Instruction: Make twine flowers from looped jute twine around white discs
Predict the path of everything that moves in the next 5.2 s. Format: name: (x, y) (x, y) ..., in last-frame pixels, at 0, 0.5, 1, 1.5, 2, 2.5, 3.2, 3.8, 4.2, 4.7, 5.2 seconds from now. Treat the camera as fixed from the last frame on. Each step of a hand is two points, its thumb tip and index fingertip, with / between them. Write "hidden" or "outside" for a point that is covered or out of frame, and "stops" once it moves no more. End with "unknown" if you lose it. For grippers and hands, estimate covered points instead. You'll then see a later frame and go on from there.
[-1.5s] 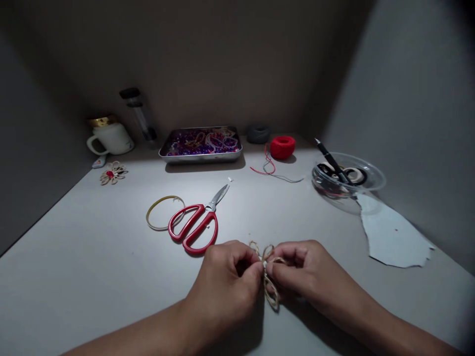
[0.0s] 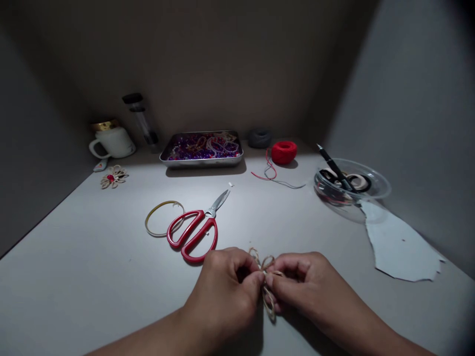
left hand: (259, 274)/(262, 288) (257, 276)/(262, 289) (258, 278)/(265, 288) (258, 277)/(267, 290) (258, 279)/(266, 291) (258, 282)/(263, 293) (256, 281)/(262, 296) (257, 282)/(262, 299) (255, 290)/(259, 304) (254, 281)/(258, 296) (245, 270)/(247, 272)
right hand: (264, 278)/(271, 296) (266, 279)/(270, 294) (271, 286)/(270, 296) (267, 282)/(266, 293) (268, 284)/(267, 292) (269, 284)/(265, 293) (269, 284)/(265, 295) (266, 285)/(264, 295) (265, 285)/(266, 301) (266, 283)/(263, 295) (263, 278)/(266, 285)

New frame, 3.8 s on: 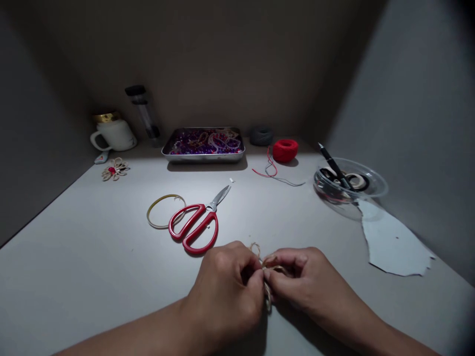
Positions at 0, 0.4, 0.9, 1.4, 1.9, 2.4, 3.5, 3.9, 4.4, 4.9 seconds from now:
looped jute twine flower: (264, 268) (262, 268) (262, 268) (261, 265) (266, 258) (262, 260) (263, 271) (261, 263) stops
small white tape backing scrap: hidden hidden hidden (252, 256) (212, 221) (181, 193) stops
left hand: (256, 273)/(261, 288) (254, 280)/(258, 293) (253, 271)/(257, 285) (245, 261)/(247, 263) (206, 213)/(199, 218) (213, 209)/(208, 204) (258, 274)/(248, 282) (239, 255)/(239, 236) (255, 284)/(256, 249) (262, 299)/(261, 248)
right hand: (264, 276)/(263, 285) (264, 275)/(264, 290) (265, 274)/(262, 285) (263, 268)/(265, 275) (271, 255)/(271, 250) (269, 254)/(275, 244) (275, 274)/(263, 246) (271, 262)/(261, 251) (274, 275)/(263, 260) (276, 287)/(258, 256)

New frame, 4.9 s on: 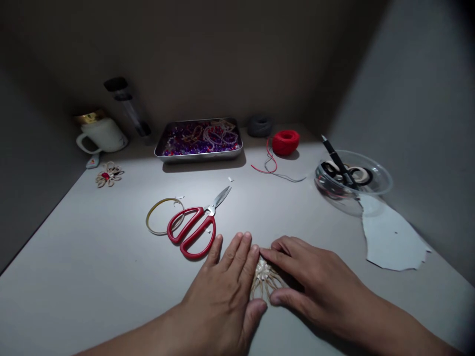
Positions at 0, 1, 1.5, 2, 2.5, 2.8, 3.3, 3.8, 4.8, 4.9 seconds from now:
looped jute twine flower: (263, 270) (258, 259) (268, 267) (269, 266) (266, 287) (275, 290) (270, 283) (271, 290) (270, 273) (270, 270)
left hand: (264, 304)/(261, 252) (257, 309)/(255, 247) (260, 299)/(265, 251) (269, 289)/(259, 247) (267, 293)/(256, 296) (281, 297)/(271, 304) (274, 288)/(261, 296) (272, 294)/(261, 303) (260, 262)/(257, 279) (263, 267)/(257, 282)
right hand: (276, 289)/(259, 259) (282, 250)/(275, 236) (274, 277)/(263, 243) (273, 277)/(272, 237) (281, 284)/(266, 263) (270, 278)/(276, 278) (276, 263)/(280, 274) (283, 259)/(279, 274) (273, 267)/(279, 278) (273, 262)/(279, 274)

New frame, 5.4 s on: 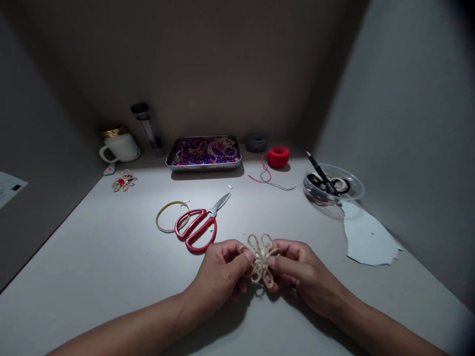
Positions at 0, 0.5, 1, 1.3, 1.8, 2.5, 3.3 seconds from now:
right hand: (265, 260)/(267, 266) (264, 263)/(268, 266) (270, 263)/(263, 263) (264, 262)/(262, 259) (263, 263)/(263, 267) (261, 269)/(266, 275) (262, 258)/(263, 263)

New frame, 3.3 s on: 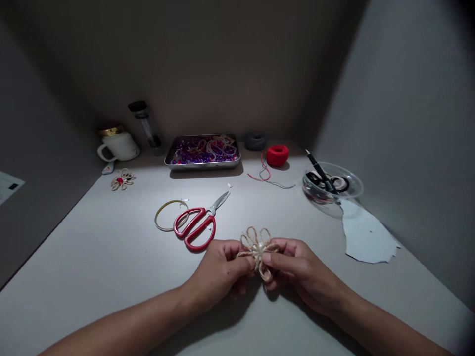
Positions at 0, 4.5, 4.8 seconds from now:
right hand: (260, 256)/(262, 261) (228, 137)/(229, 136) (225, 147)/(226, 142)

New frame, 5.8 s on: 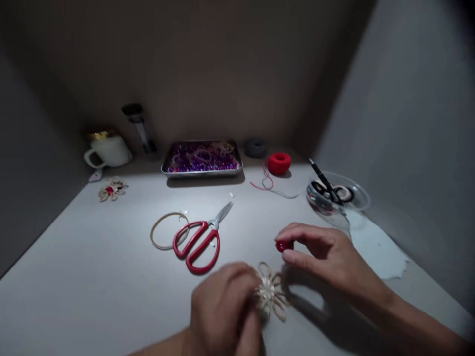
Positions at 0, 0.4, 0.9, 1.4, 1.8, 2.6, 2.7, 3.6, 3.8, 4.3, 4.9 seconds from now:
looped jute twine flower: (267, 291) (266, 289) (264, 286) (267, 287) (268, 290) (267, 286) (267, 286) (272, 279) (276, 276) (273, 289) (278, 286)
red bead: (281, 245) (272, 294) (268, 287) (269, 288) (268, 286) (267, 284) (267, 284) (274, 275) (277, 273) (273, 286) (278, 284)
left hand: (256, 314)/(278, 303) (252, 295)/(264, 283) (255, 292)/(263, 297) (260, 290)/(272, 288) (263, 294)/(275, 294) (250, 276)/(249, 253) (250, 276)/(252, 254) (261, 262)/(258, 272) (269, 267)/(265, 272) (288, 295)/(272, 301) (282, 282)/(272, 300)
right hand: (281, 256)/(277, 252) (278, 298)/(269, 293) (274, 291)/(270, 294) (276, 291)/(275, 306) (276, 295)/(274, 303) (286, 271)/(274, 263) (291, 263)/(279, 255) (279, 283)/(268, 252) (277, 279)/(272, 246) (274, 294)/(269, 254) (279, 289)/(273, 254)

